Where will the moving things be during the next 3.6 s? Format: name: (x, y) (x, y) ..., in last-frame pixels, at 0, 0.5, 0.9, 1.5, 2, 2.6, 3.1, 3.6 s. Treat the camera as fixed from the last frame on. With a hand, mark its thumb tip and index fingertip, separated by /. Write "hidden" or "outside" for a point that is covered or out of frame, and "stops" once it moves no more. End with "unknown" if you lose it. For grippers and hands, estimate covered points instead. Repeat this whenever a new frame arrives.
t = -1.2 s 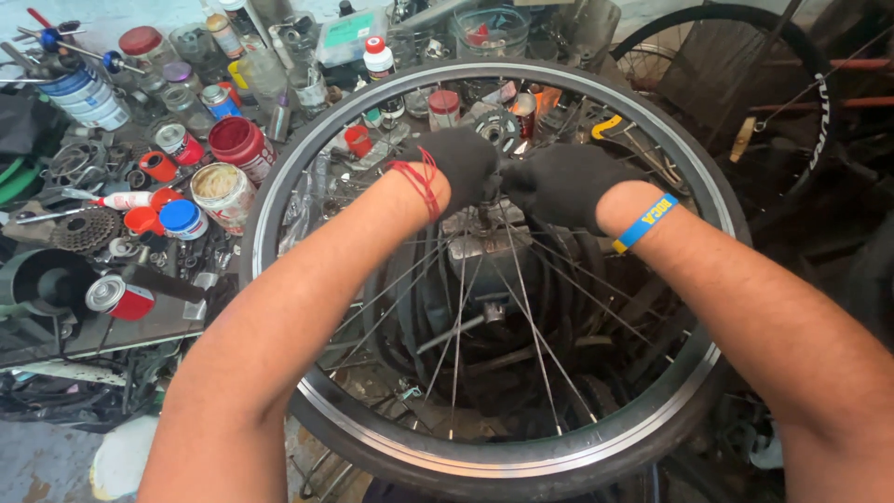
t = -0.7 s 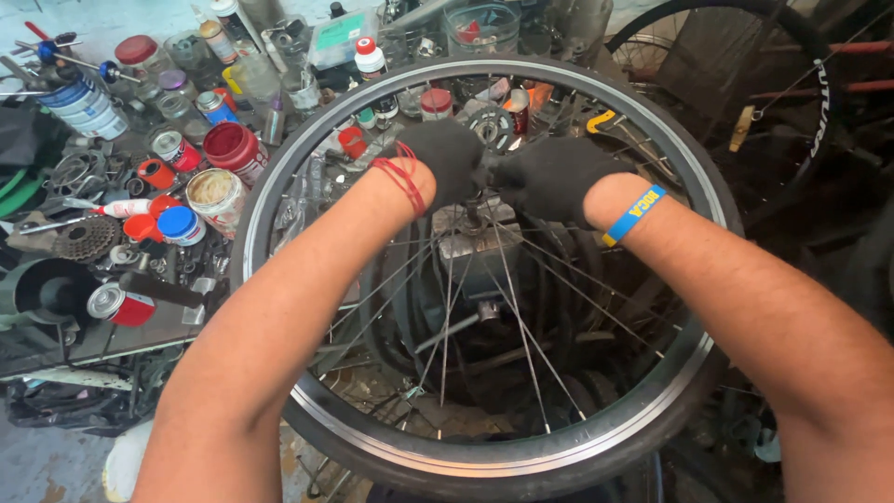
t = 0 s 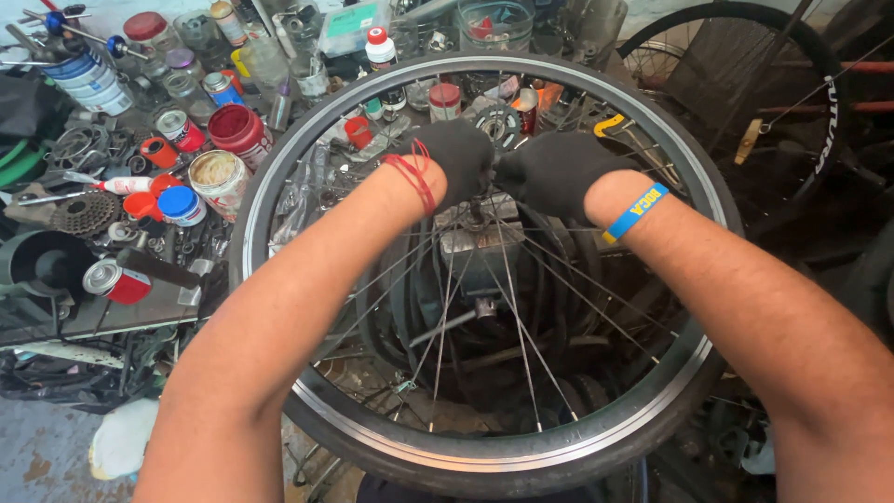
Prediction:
right hand: (501, 181)/(511, 181) (508, 180)/(516, 181) (499, 180)/(515, 180) (498, 178)/(513, 173) (497, 176)/(511, 172) (508, 178)/(529, 177) (510, 176)/(523, 174) (513, 172)/(524, 171)

